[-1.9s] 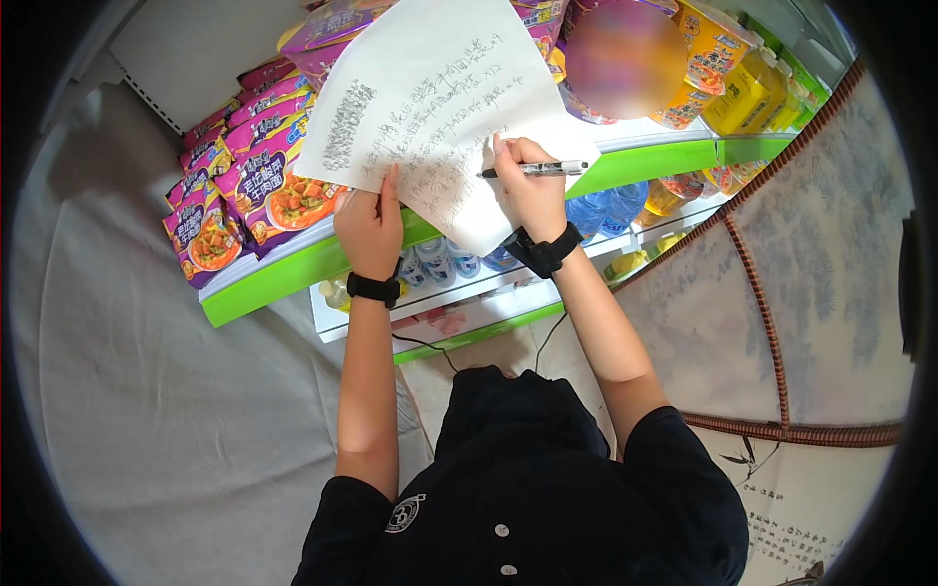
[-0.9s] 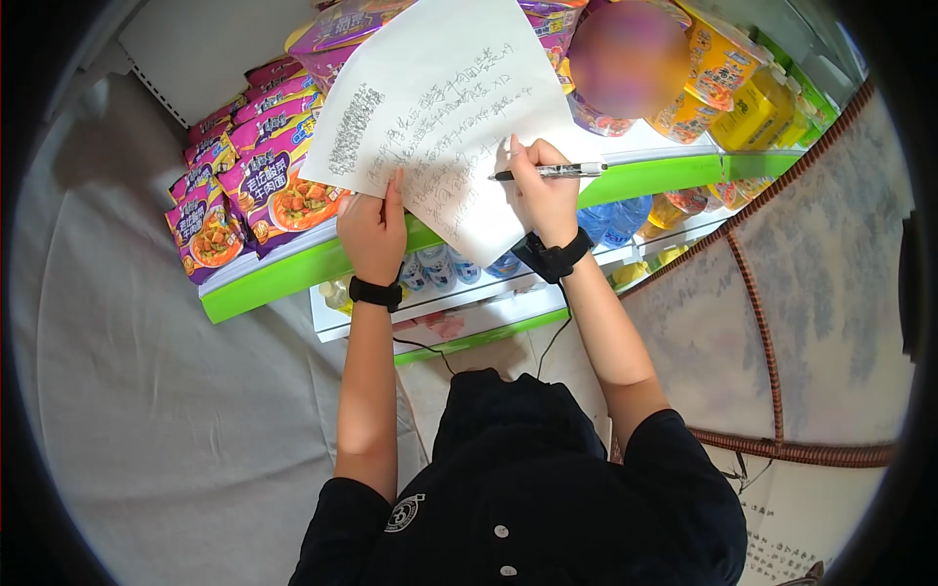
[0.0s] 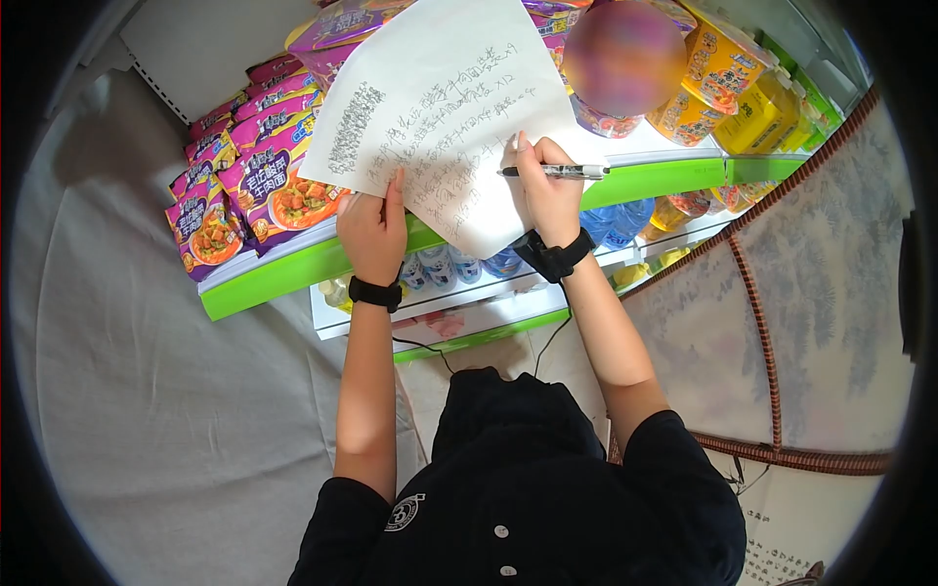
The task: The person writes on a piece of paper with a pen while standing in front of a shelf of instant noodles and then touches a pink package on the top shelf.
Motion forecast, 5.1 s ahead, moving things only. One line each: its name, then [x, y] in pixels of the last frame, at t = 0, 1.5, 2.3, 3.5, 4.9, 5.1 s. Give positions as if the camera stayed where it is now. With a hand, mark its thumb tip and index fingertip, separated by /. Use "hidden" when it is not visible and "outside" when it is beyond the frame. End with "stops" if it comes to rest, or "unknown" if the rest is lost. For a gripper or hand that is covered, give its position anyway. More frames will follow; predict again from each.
black and clear pen: [554, 171] [561, 187] [563, 184] [575, 179] stops
right hand: [521, 140]/[530, 176] [525, 157]/[542, 192] [527, 151]/[538, 185] [542, 148]/[552, 185] [558, 170]/[555, 190] [566, 174]/[562, 192]

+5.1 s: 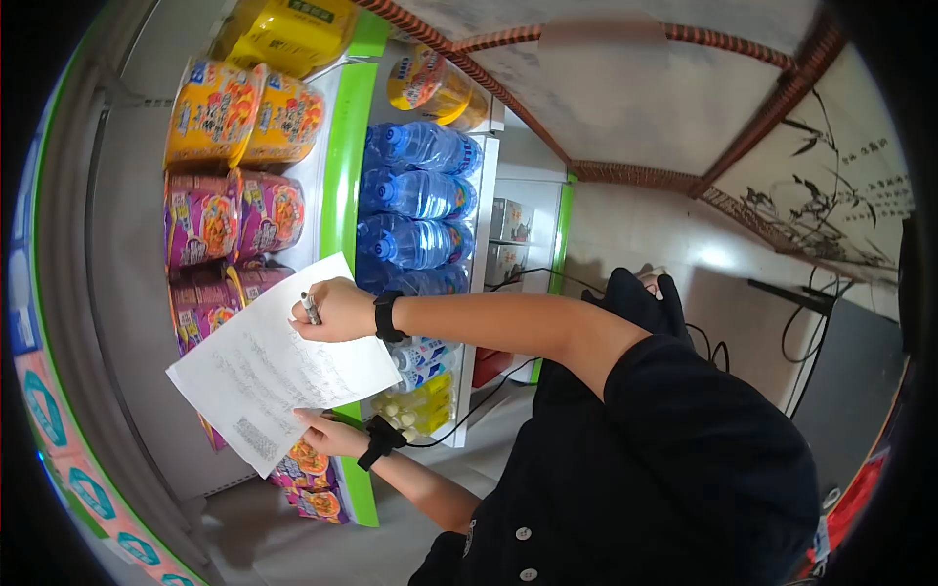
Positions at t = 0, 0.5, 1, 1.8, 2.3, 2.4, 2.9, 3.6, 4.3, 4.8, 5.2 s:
white sheet of paper with handwriting: [278, 366] [275, 367] [272, 369] [273, 378] [281, 368] [281, 363] [300, 355] [498, 395] [454, 442] [457, 490] [445, 492]
black and clear pen: [311, 308] [298, 296] [303, 307] [302, 300] [314, 271] [335, 253] [485, 222] [524, 300] [497, 380] [464, 441] [472, 411]
left hand: [298, 412]/[317, 411] [300, 415]/[321, 414] [304, 417]/[316, 416] [303, 418]/[305, 417] [309, 415]/[315, 417] [309, 414]/[317, 416] [324, 420]/[327, 416] [456, 428]/[455, 419] [426, 477]/[443, 465] [449, 512]/[464, 504] [487, 544]/[468, 542]
right hand: [298, 325]/[321, 320] [282, 325]/[301, 321] [279, 319]/[306, 322] [276, 304]/[303, 314] [282, 270]/[304, 282] [301, 254]/[316, 261] [446, 223]/[443, 219] [493, 300]/[497, 308] [472, 392]/[479, 389] [449, 451]/[455, 440] [453, 422]/[463, 410]

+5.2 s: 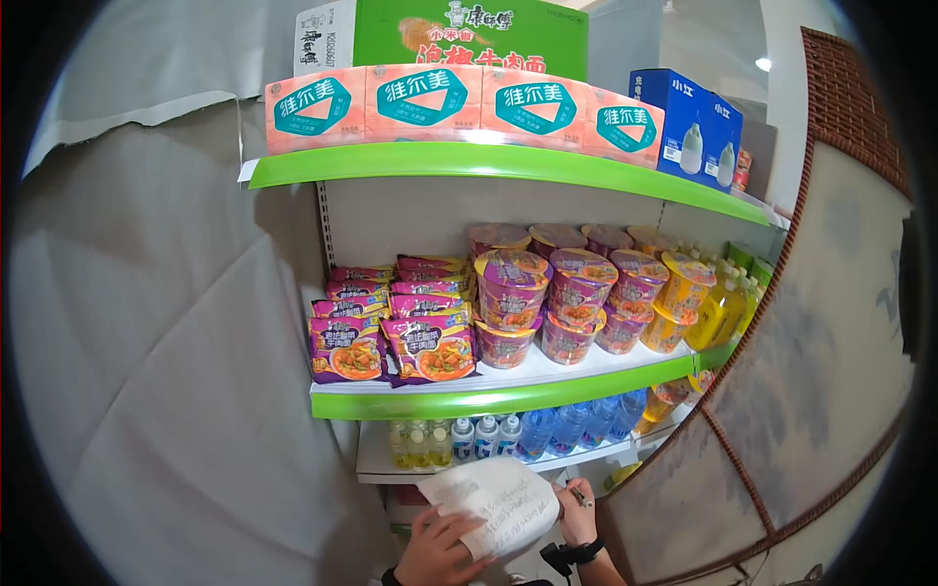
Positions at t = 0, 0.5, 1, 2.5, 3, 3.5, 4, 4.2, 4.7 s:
white sheet of paper with handwriting: [495, 502] [578, 506] [554, 508] [502, 542] [479, 564] [481, 568] [487, 565] stops
black and clear pen: [577, 495] [627, 462] [609, 453] [542, 551] [520, 562] [518, 573] [525, 572] [528, 568] [527, 564]
left hand: [481, 555]/[476, 539] [544, 504]/[544, 505] [508, 524]/[510, 512] [487, 563]/[479, 547] [470, 582]/[462, 567] outside/[461, 578] [472, 585]/[467, 576] stops
right hand: [558, 487]/[570, 490] [607, 460]/[617, 455] [586, 463]/[594, 447] [510, 565]/[527, 566] [490, 576]/[511, 575] outside outside [495, 585]/outside [496, 577]/[515, 579]

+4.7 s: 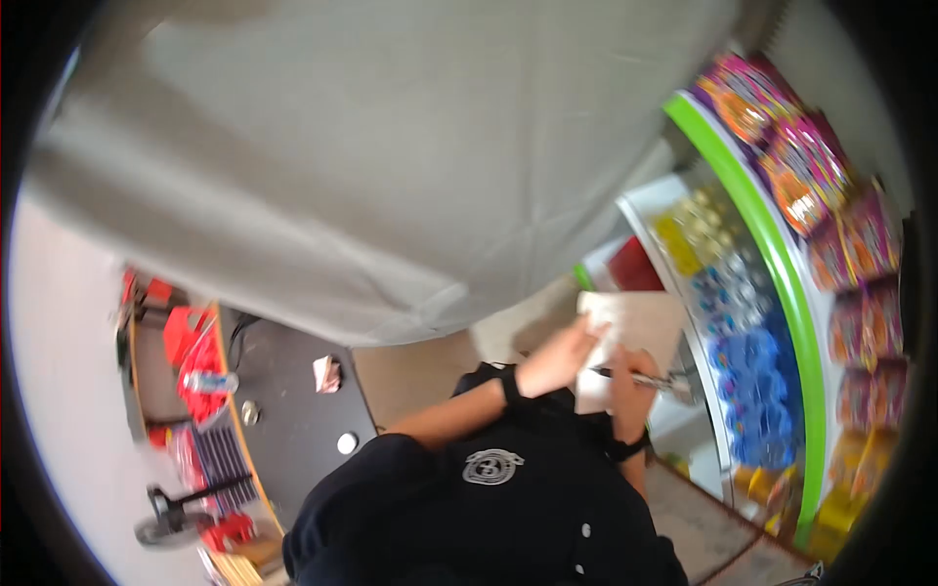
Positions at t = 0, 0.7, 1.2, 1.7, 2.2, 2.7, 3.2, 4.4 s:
white sheet of paper with handwriting: [627, 340] [636, 331] [661, 347] [673, 364] [673, 362] [677, 346] [670, 341] [658, 338]
black and clear pen: [642, 379] [650, 372] [660, 392] [672, 408] [675, 406] [682, 390] [679, 387] [674, 371]
left hand: [601, 332]/[606, 320] [606, 325]/[611, 315] [634, 334]/[640, 322] [652, 349]/[659, 339] [655, 347]/[659, 340] [656, 332]/[662, 324] [641, 332]/[646, 321] [637, 325]/[647, 316]
right hand: [619, 351]/[619, 374] [627, 344]/[624, 363] [644, 360]/[639, 385] [663, 373]/[656, 397] [667, 373]/[658, 395] [672, 356]/[666, 382] [665, 355]/[656, 376] [658, 347]/[652, 366]

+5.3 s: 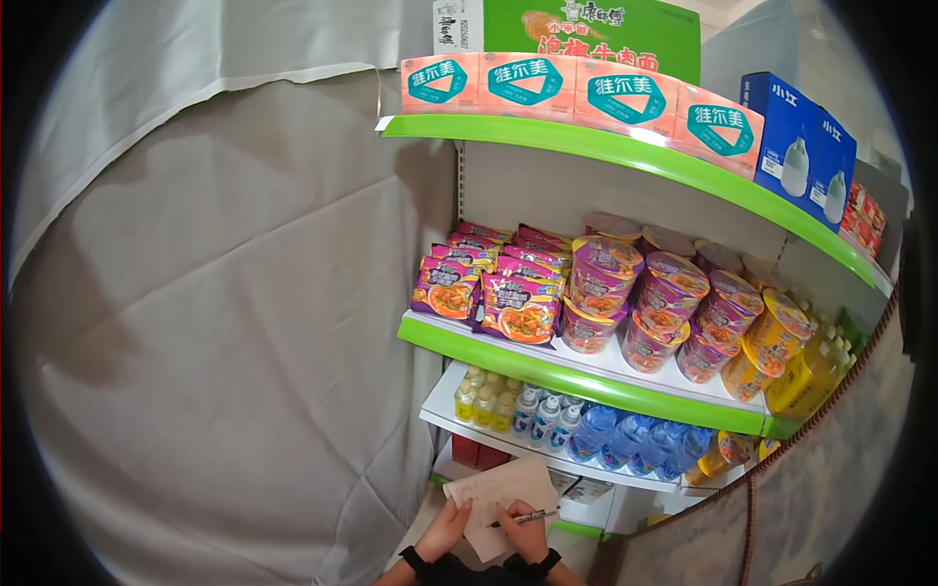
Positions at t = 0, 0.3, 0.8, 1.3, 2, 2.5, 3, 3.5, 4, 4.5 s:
white sheet of paper with handwriting: [501, 500] [509, 502] [499, 501] [492, 502] [493, 506] [503, 506] [499, 503] [504, 507] [517, 471] [533, 434]
black and clear pen: [525, 517] [532, 520] [529, 518] [524, 515] [527, 516] [538, 514] [537, 513] [540, 509] [581, 477] [777, 290]
left hand: [471, 503]/[476, 491] [476, 504]/[480, 491] [470, 506]/[474, 495] [463, 509]/[469, 499] [465, 510]/[471, 501] [475, 510]/[480, 500] [471, 511]/[477, 502] [475, 509]/[480, 498] [471, 488]/[469, 473] [475, 444]/[477, 433]
right hand: [497, 511]/[506, 523] [506, 512]/[513, 526] [501, 508]/[510, 525] [497, 506]/[507, 523] [500, 508]/[511, 523] [514, 506]/[523, 522] [510, 507]/[516, 523] [519, 502]/[522, 519] [564, 460]/[561, 474] [749, 244]/[758, 241]

